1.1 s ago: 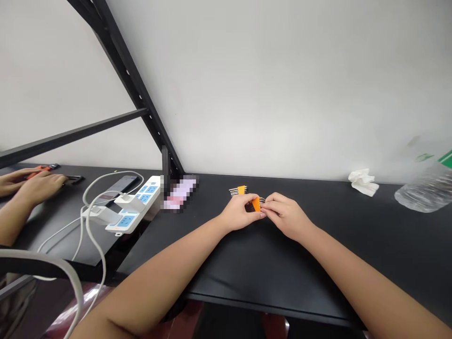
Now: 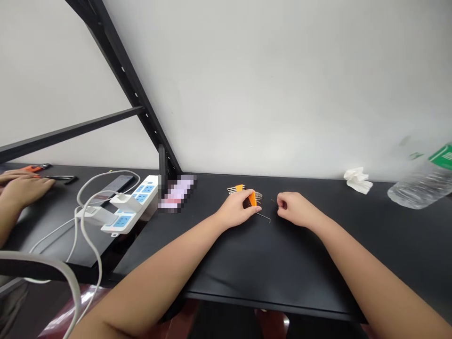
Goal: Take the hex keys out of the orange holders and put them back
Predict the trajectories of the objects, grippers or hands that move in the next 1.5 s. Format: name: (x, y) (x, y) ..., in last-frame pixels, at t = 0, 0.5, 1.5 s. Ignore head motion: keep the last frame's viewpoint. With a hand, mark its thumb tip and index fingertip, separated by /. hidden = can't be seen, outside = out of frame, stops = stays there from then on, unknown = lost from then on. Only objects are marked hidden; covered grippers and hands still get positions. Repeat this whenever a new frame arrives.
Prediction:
thin silver hex key: (275, 202) (264, 206) (263, 206)
right hand: (283, 210)/(283, 211) (272, 209)/(272, 213) (271, 206)/(270, 211)

